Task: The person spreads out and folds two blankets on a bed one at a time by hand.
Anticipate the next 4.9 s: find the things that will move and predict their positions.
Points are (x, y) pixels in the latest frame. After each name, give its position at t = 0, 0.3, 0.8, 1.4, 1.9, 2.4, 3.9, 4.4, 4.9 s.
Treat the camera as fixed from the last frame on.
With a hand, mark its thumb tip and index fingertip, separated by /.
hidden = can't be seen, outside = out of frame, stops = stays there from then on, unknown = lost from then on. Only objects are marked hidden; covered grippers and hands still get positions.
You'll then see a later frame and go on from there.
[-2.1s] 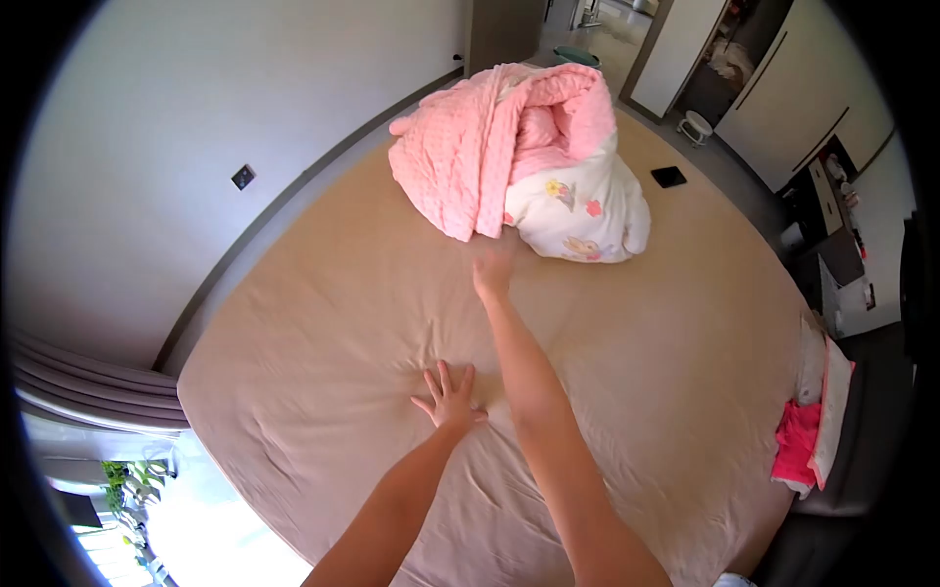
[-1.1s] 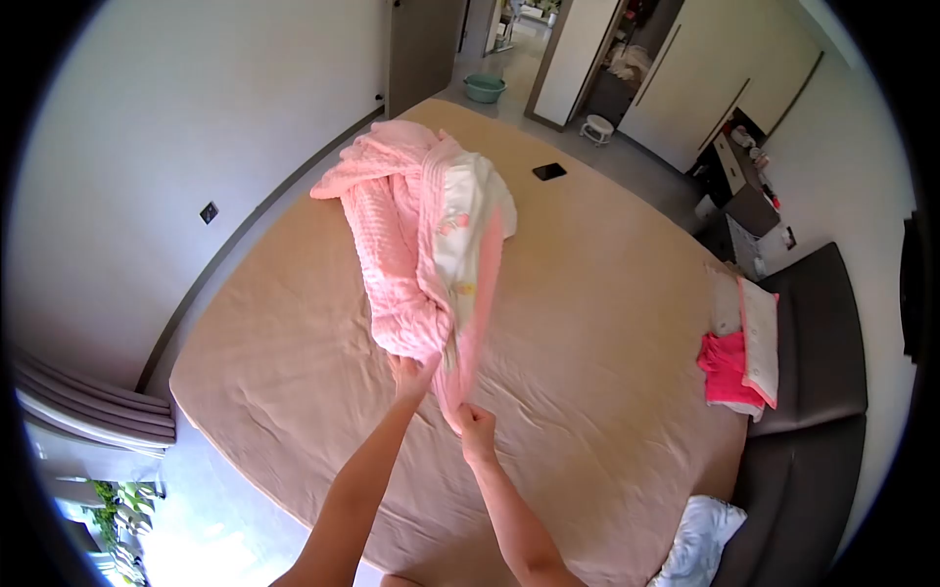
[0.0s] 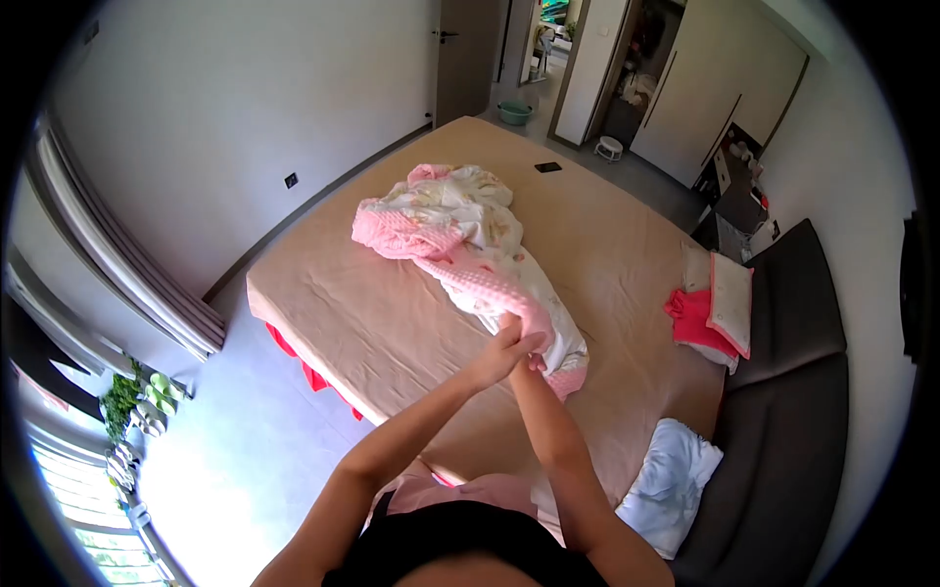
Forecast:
pink and white floral blanket: (473, 257) (497, 269) (528, 307) (494, 263) (517, 253) (585, 276) (598, 307) (593, 306) (570, 318)
left hand: (536, 331)/(539, 326) (475, 303)/(480, 306) (490, 347)/(484, 338) (434, 319)/(433, 321) (445, 302)/(447, 304) (491, 301)/(486, 303) (522, 337)/(525, 344) (559, 385)/(563, 375) (499, 416)/(510, 410)
right hand: (488, 313)/(511, 285) (666, 320)/(661, 309) (674, 383)/(681, 378) (465, 312)/(471, 283) (585, 250)/(593, 250) (645, 299)/(656, 298) (666, 309)/(654, 299) (594, 352)/(586, 353) (487, 372)/(483, 368)

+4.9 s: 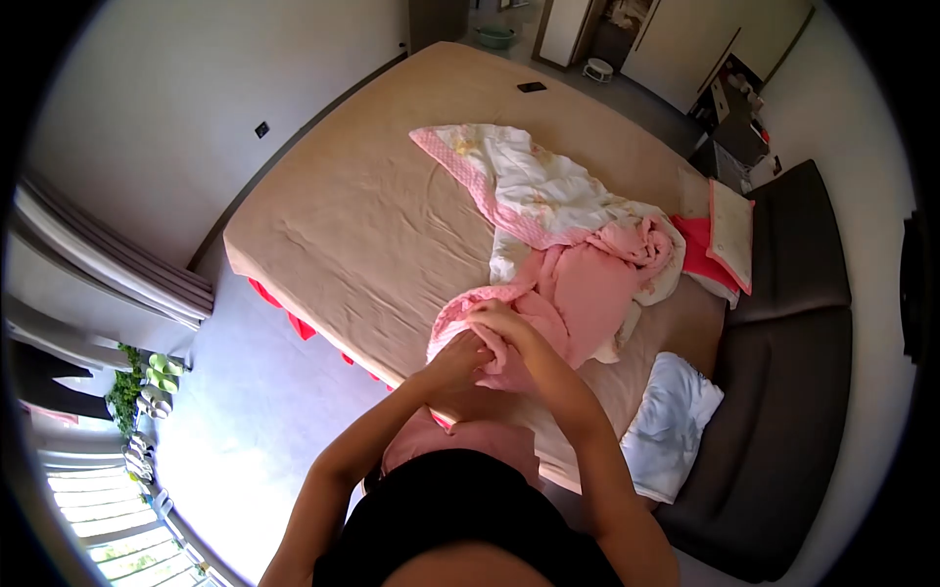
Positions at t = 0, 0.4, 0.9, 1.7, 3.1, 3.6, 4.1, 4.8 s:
pink and white floral blanket: (558, 247) (558, 244) (472, 225) (309, 110) (326, 123) (357, 163) (339, 166) (320, 141)
left hand: (483, 359)/(494, 352) (457, 280)/(470, 291) (269, 227)/(286, 215) (210, 168)/(214, 168) (225, 188)/(230, 188) (264, 182)/(270, 186) (248, 202)/(252, 202) (250, 166)/(251, 167)
right hand: (470, 309)/(466, 304) (471, 343)/(460, 343) (468, 248)/(474, 218) (248, 71)/(249, 57) (357, 59)/(366, 54) (347, 172)/(351, 167) (384, 134)/(391, 131) (276, 178)/(274, 165)

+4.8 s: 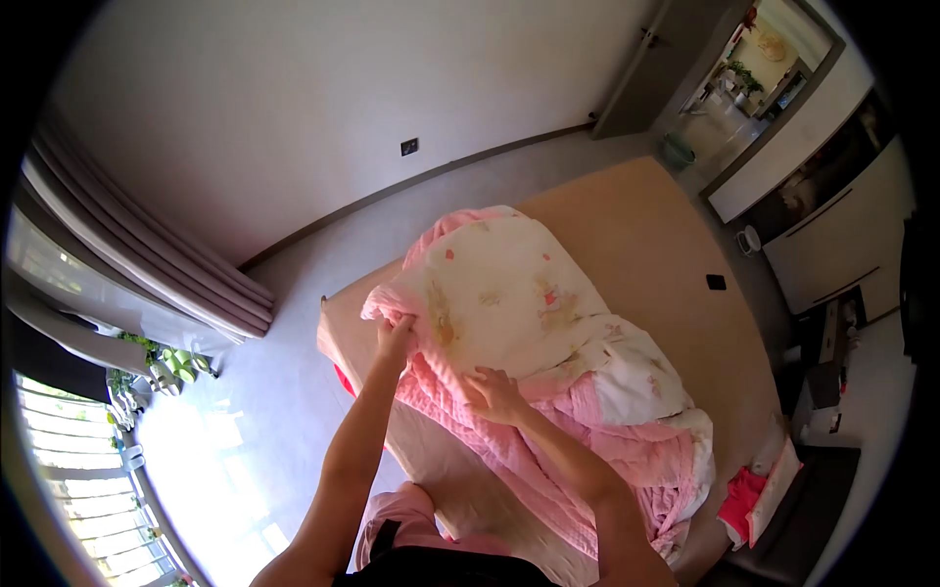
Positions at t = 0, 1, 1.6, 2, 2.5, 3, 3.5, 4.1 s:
pink and white floral blanket: (551, 360) (563, 395) (549, 374) (579, 394) (579, 400) (662, 314) (577, 359) (567, 389)
left hand: (422, 318)/(419, 311) (397, 295)/(407, 288) (293, 227)/(316, 212) (322, 254)/(337, 245) (425, 342)/(427, 342) (496, 209)/(510, 198) (364, 238)/(376, 236) (460, 415)/(459, 407)
right hand: (467, 381)/(469, 354) (446, 373)/(453, 355) (466, 371)/(493, 352) (628, 368)/(633, 359) (574, 455)/(580, 441) (653, 400)/(661, 392) (539, 417)/(545, 410) (513, 455)/(520, 451)

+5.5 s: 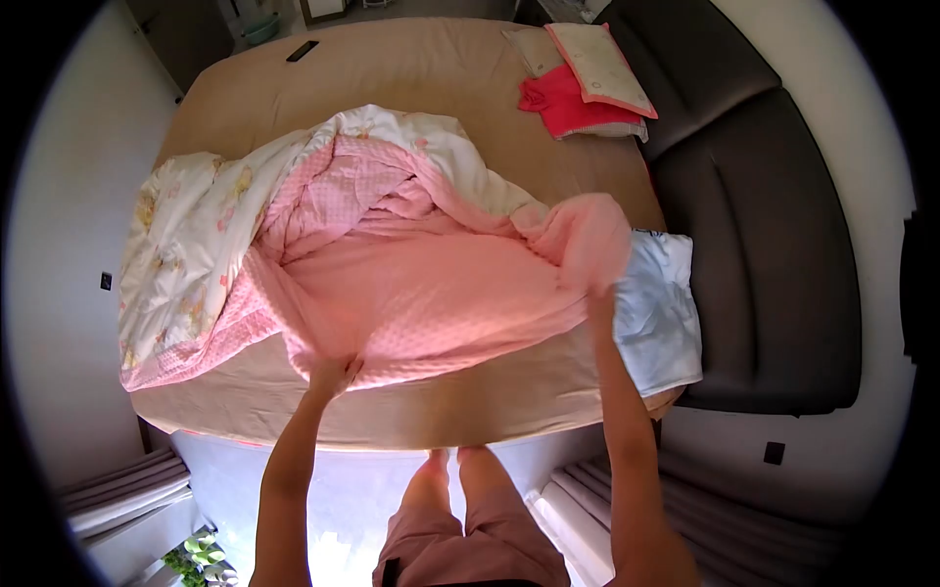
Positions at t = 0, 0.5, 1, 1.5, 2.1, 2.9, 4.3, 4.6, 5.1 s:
pink and white floral blanket: (367, 257) (372, 256) (396, 233) (410, 191) (430, 190) (455, 218) (497, 247) (483, 254) (518, 234)
left hand: (350, 356)/(349, 357) (422, 335)/(417, 329) (453, 268)/(448, 261) (392, 179)/(376, 150) (506, 214)/(494, 215) (483, 285)/(483, 280) (605, 324)/(597, 316) (606, 367)/(602, 356) (484, 189)/(490, 183)
right hand: (583, 289)/(594, 284) (527, 267)/(534, 242) (477, 198)/(473, 168) (609, 89)/(608, 92) (543, 160)/(561, 164) (595, 275)/(591, 281) (607, 329)/(600, 320) (598, 332)/(591, 327) (757, 271)/(750, 253)

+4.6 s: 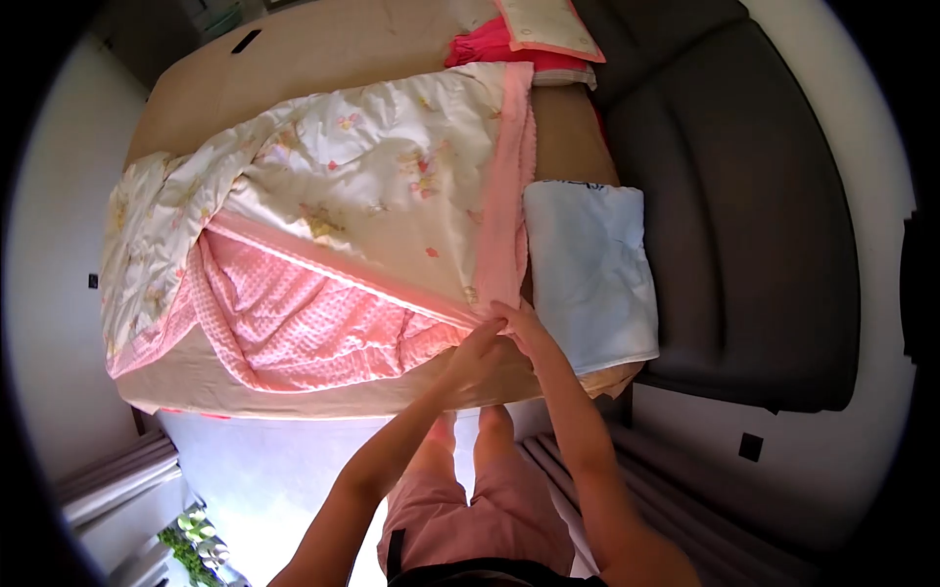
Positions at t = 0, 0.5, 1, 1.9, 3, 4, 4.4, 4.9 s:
pink and white floral blanket: (338, 220) (355, 196) (402, 226) (392, 224) (398, 229) (388, 151) (395, 229) (332, 238)
left hand: (501, 340)/(500, 327) (342, 155)/(353, 148) (389, 311)/(390, 312) (368, 303)/(371, 289) (330, 325)/(333, 319) (287, 294)/(283, 294) (350, 358)/(337, 356) (359, 346)/(350, 340)
right hand: (496, 299)/(494, 293) (692, 221)/(682, 198) (680, 264)/(675, 260) (710, 249)/(705, 244) (680, 276)/(674, 276) (705, 206)/(696, 200) (639, 297)/(640, 298) (428, 313)/(420, 302)

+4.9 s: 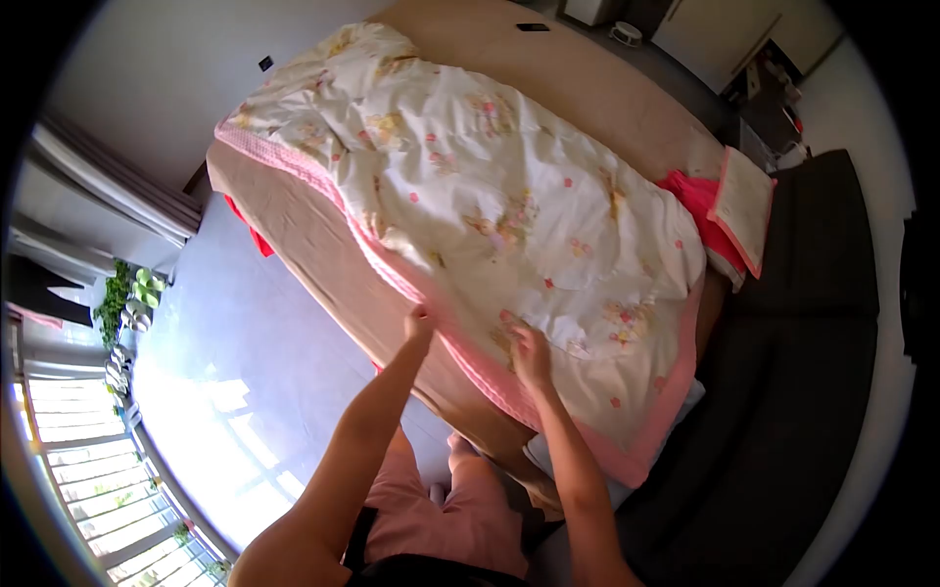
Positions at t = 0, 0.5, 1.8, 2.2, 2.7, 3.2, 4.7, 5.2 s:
pink and white floral blanket: (492, 227) (444, 168) (384, 169) (341, 147) (265, 103) (303, 109) (339, 71) (345, 66)
left hand: (435, 313)/(432, 302) (387, 295)/(393, 283) (288, 227)/(284, 225) (257, 192)/(269, 194) (218, 128)/(224, 121) (221, 137)/(227, 142) (344, 30)/(345, 33) (342, 2)/(343, 5)
right hand: (514, 338)/(516, 326) (473, 232)/(476, 234) (341, 268)/(342, 259) (261, 197)/(266, 178) (241, 158)/(241, 150) (245, 136)/(247, 128) (311, 82)/(330, 70) (316, 73)/(332, 60)

